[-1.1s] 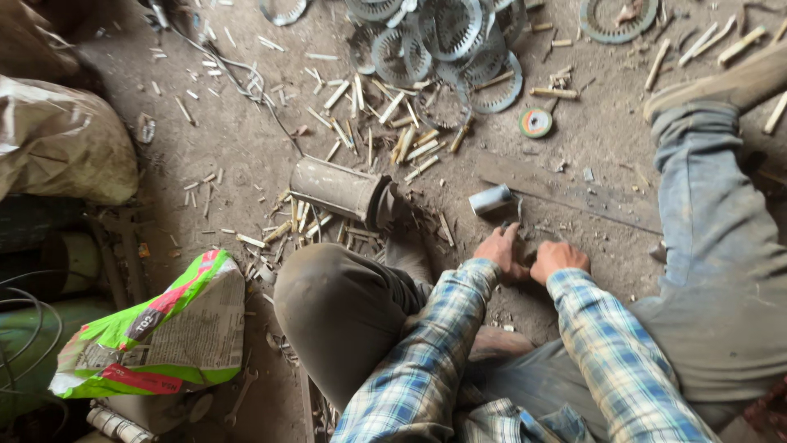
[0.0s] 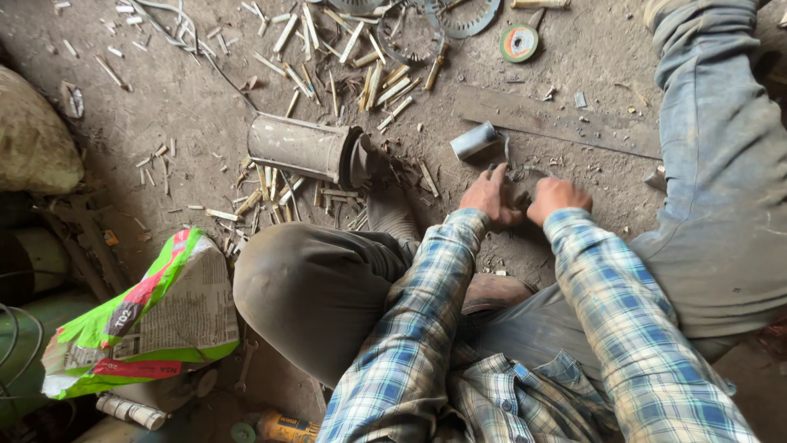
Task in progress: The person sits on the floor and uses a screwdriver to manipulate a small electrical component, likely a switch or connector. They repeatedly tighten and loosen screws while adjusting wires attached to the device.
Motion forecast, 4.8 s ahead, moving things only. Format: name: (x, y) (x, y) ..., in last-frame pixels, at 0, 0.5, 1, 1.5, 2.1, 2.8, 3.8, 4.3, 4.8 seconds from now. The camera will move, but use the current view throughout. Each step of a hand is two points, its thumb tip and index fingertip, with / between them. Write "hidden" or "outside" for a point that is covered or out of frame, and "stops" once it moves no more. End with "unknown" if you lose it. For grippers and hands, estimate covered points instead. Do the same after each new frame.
beige electrical switch housing with wires: (521, 194) (510, 198) (525, 201) (485, 201) stops
small thin screwdriver: hidden (574, 161) (573, 166) (549, 178) (527, 215) (524, 200) (523, 205) stops
left hand: (516, 218)/(500, 160) (516, 227)/(484, 148) (518, 204)/(503, 199) (466, 159)/(453, 172) (491, 179)/(467, 166) (492, 180)/(465, 171) (496, 183)/(469, 169) stops
right hand: (538, 203)/(545, 196) (567, 156)/(572, 157) (569, 164)/(577, 158) (545, 184)/(544, 173) (533, 215)/(531, 206) (525, 200)/(528, 196) (538, 204)/(535, 209) (528, 211)/(522, 205) (527, 209)/(525, 206)

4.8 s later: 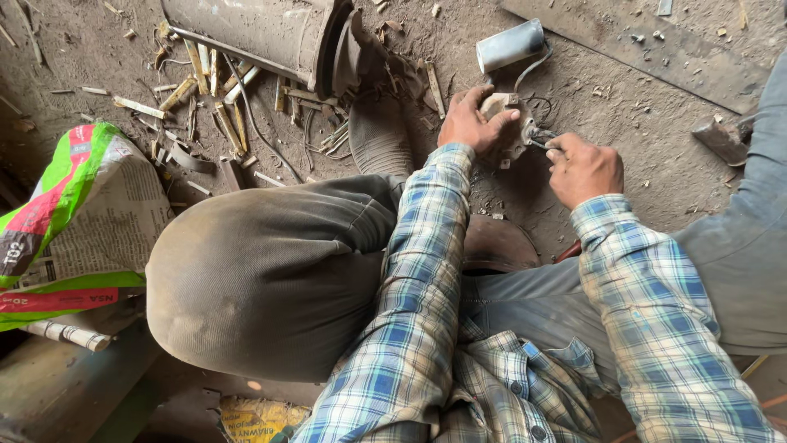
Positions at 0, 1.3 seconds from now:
beige electrical switch housing with wires: (507, 127) (662, 100)
left hand: (517, 114)/(486, 85) (631, 149)/(723, 131)
right hand: (553, 152)/(551, 147) (710, 103)/(719, 81)

